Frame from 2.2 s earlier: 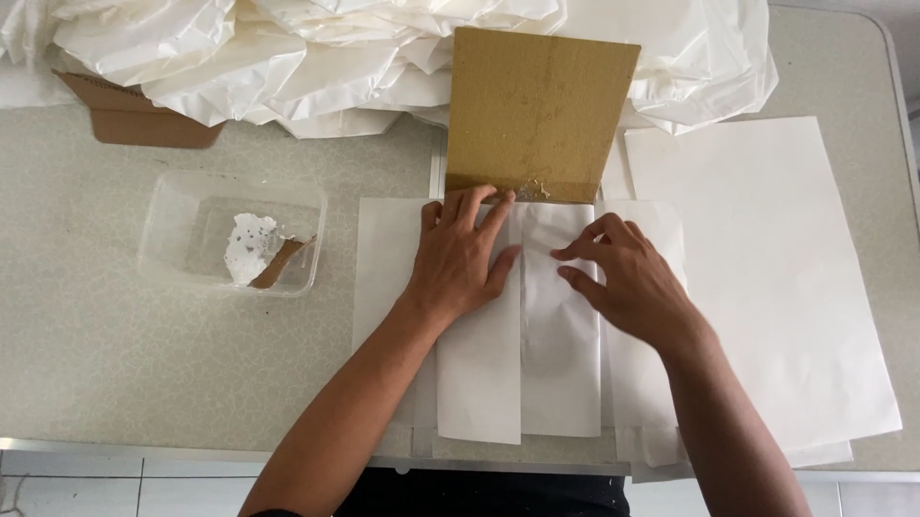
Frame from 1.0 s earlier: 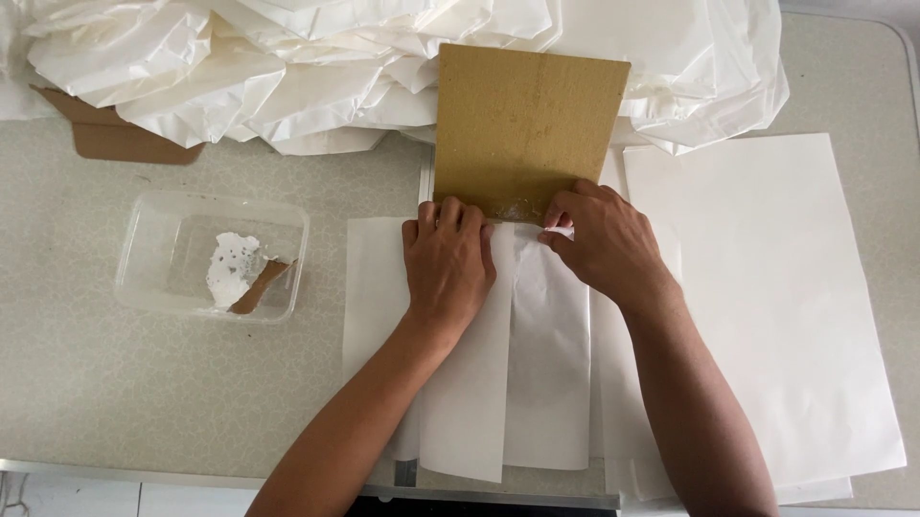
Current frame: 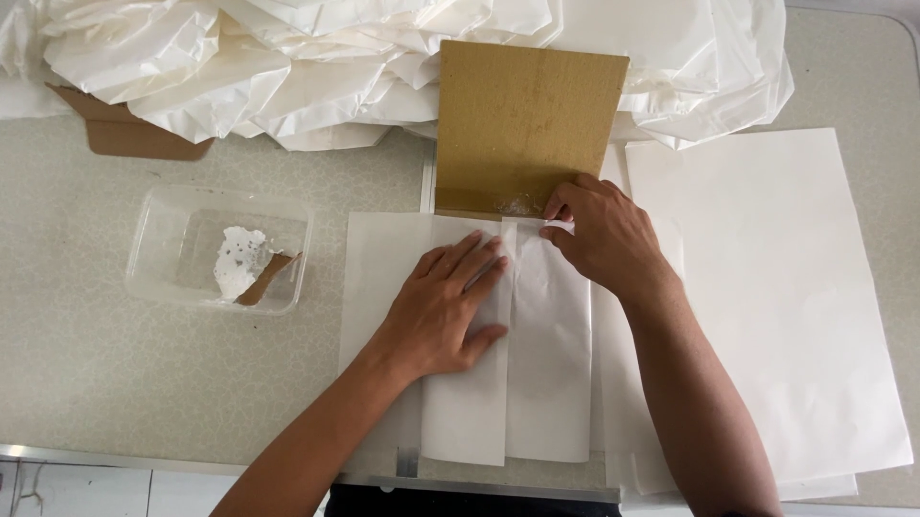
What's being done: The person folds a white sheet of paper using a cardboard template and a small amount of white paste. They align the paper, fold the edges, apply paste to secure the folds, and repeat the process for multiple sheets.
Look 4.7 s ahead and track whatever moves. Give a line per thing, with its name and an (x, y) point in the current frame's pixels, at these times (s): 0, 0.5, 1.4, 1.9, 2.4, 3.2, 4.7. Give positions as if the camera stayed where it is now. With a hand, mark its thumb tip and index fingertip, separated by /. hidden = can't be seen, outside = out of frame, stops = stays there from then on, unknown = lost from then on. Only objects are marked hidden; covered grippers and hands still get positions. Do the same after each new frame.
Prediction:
golden cardboard template: (526, 132) (526, 132) (527, 137) (553, 99) (507, 94) (512, 103) (530, 35)
folded white paper sheet: (509, 339) (513, 340) (496, 337) (554, 346) (515, 335) (511, 343) (534, 228)
left hand: (504, 328)/(505, 267) (530, 354)/(522, 296) (456, 265)/(421, 207) (438, 287)/(417, 201) (448, 244)/(444, 244) (480, 234)/(438, 230) (554, 312)/(431, 242)
right hand: (553, 236)/(551, 218) (552, 235)/(551, 220) (573, 191)/(574, 181) (634, 148)/(632, 146) (609, 146)/(611, 132) (513, 238)/(633, 103) (609, 142)/(634, 138)

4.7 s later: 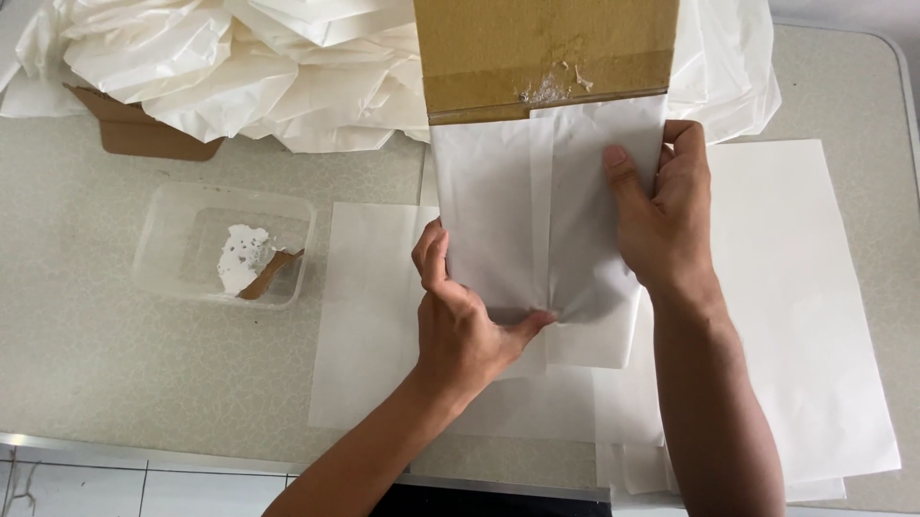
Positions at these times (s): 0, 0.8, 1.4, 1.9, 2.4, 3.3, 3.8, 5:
golden cardboard template: (546, 43) (372, 141) (464, 381) (520, 446) (518, 440) (522, 442) (525, 448) (526, 438)
folded white paper sheet: (543, 230) (556, 317) (709, 234) (572, 225) (540, 236) (546, 250) (536, 262) (541, 249)
small brown cardboard paste spreader: (269, 274) (269, 274) (269, 274) (269, 274) (269, 274) (269, 274) (269, 274) (225, 232)
left hand: (561, 313)/(443, 242) (331, 298)/(378, 223) (440, 288)/(453, 293) (474, 241)/(497, 241) (485, 246)/(501, 227) (492, 261)/(478, 181) (490, 239)/(465, 178) (555, 265)/(554, 212)
right hand: (616, 148)/(640, 144) (609, 189)/(595, 181) (523, 252)/(513, 267) (442, 345)/(461, 341) (579, 138)/(599, 68) (597, 153)/(604, 128) (594, 180)/(591, 165) (280, 221)/(275, 225)

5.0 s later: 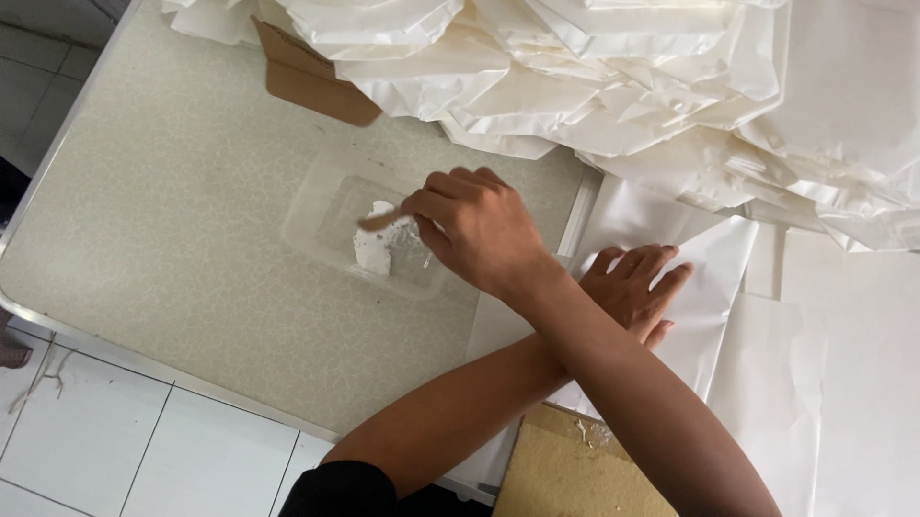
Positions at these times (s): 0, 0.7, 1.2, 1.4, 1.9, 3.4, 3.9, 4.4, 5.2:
folded white paper sheet: (654, 302) (658, 311) (655, 323) (655, 331) (660, 326) (667, 331) (655, 323) stops
small brown cardboard paste spreader: (385, 220) (463, 200) (729, 216) (738, 237) (716, 243) (664, 224) (435, 258) stops
left hand: (663, 322)/(684, 270) (671, 326)/(686, 287) (675, 336)/(696, 300) (678, 347)/(700, 313) (687, 345)/(702, 311) (690, 348)/(684, 317) (662, 346)/(686, 261) (659, 283)/(687, 234) (653, 271)/(620, 249)
right hand: (420, 213)/(415, 217) (454, 215)/(457, 194) (758, 224)/(729, 214) (746, 249)/(723, 253) (720, 249)/(700, 266) (715, 233)/(691, 207) (516, 286)/(512, 290) (711, 256)/(723, 236) (709, 227)/(712, 211)

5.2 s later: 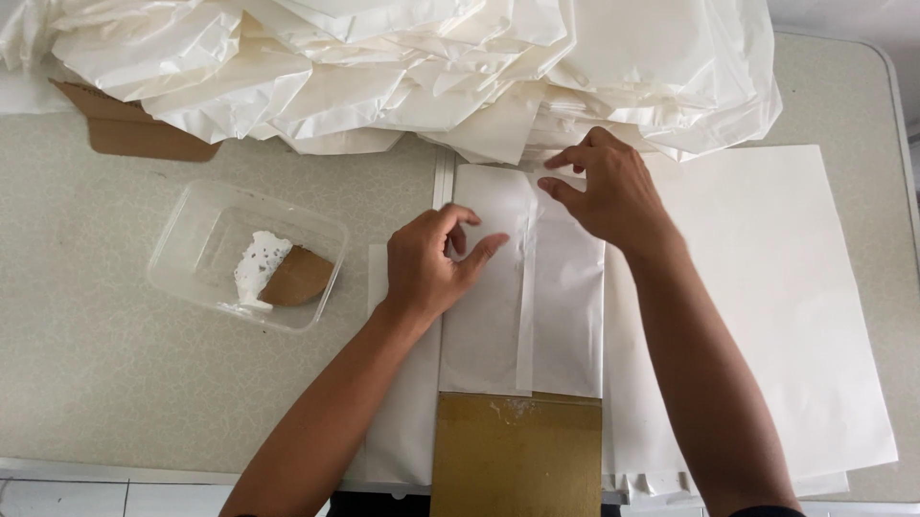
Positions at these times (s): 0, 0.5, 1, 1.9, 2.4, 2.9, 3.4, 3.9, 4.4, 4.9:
folded white paper sheet: (525, 283) (527, 289) (525, 291) (530, 299) (533, 272) (545, 290) (545, 286) (530, 280) stops
left hand: (503, 239)/(475, 227) (474, 219)/(463, 223) (475, 222)/(463, 219) (494, 232)/(466, 210) (556, 334)/(533, 312) (459, 215)/(465, 221) (487, 239)/(466, 210) (483, 249)/(452, 206) (491, 243)/(470, 231) (565, 311)/(583, 289)
right hand: (551, 186)/(551, 171) (536, 193)/(532, 179) (540, 215)/(542, 198) (552, 253)/(535, 195) (553, 211)/(537, 140) (579, 231)/(548, 176) (581, 222)/(551, 169) (571, 240)/(535, 192) (568, 241)/(540, 203) (559, 220)/(536, 180)

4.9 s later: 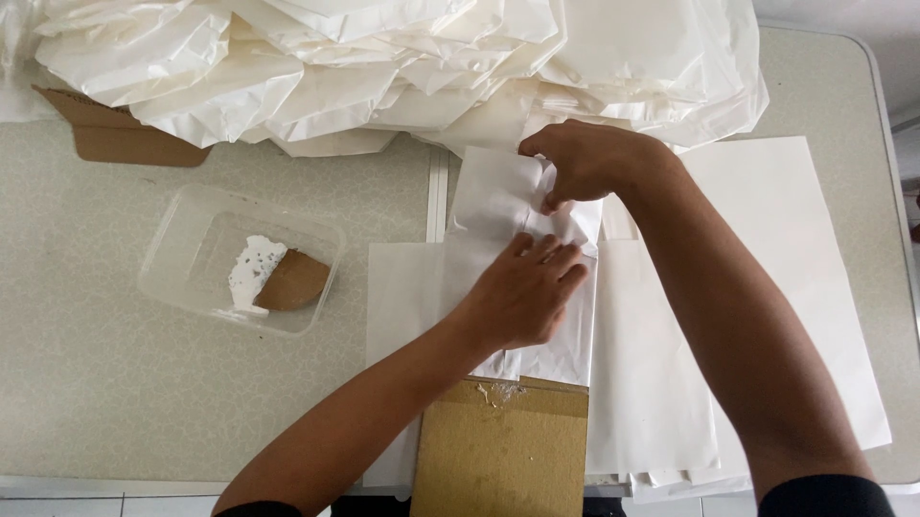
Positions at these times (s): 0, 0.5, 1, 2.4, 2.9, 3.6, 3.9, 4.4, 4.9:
left hand: (556, 298)/(573, 277) (556, 295)/(584, 269) (510, 290)/(513, 258) (544, 270)/(539, 250) (470, 244)/(457, 189) (472, 236)/(471, 220) (471, 249)/(473, 243) (501, 278)/(483, 263) (508, 286)/(498, 266)
right hand: (547, 209)/(524, 169) (546, 203)/(528, 166) (545, 202)/(522, 170) (546, 220)/(525, 188) (547, 211)/(532, 211) (553, 219)/(568, 174) (542, 236)/(546, 248) (528, 249)/(532, 241) (522, 189)/(524, 172)

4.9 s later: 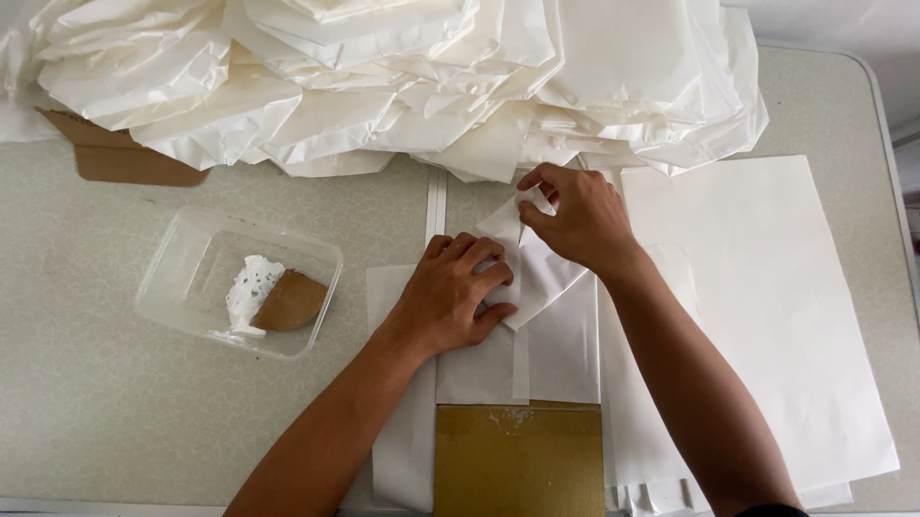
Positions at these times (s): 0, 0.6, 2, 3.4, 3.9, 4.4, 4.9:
folded white paper sheet: (519, 299) (516, 299) (520, 292) (519, 289) (522, 299) (537, 284) (536, 286)
small brown cardboard paste spreader: (289, 302) (289, 302) (289, 302) (289, 302) (289, 302) (267, 309) (272, 302)
left hand: (512, 306)/(502, 285) (512, 304)/(506, 284) (512, 313)/(510, 272) (507, 325)/(526, 239) (531, 312)/(525, 263) (537, 299)/(543, 261) (537, 288)/(542, 263)
right hand: (526, 210)/(527, 192) (537, 196)/(531, 183) (522, 269)/(532, 267) (532, 237)/(518, 182) (508, 210)/(496, 182) (314, 315)/(288, 291) (314, 292)/(281, 285)

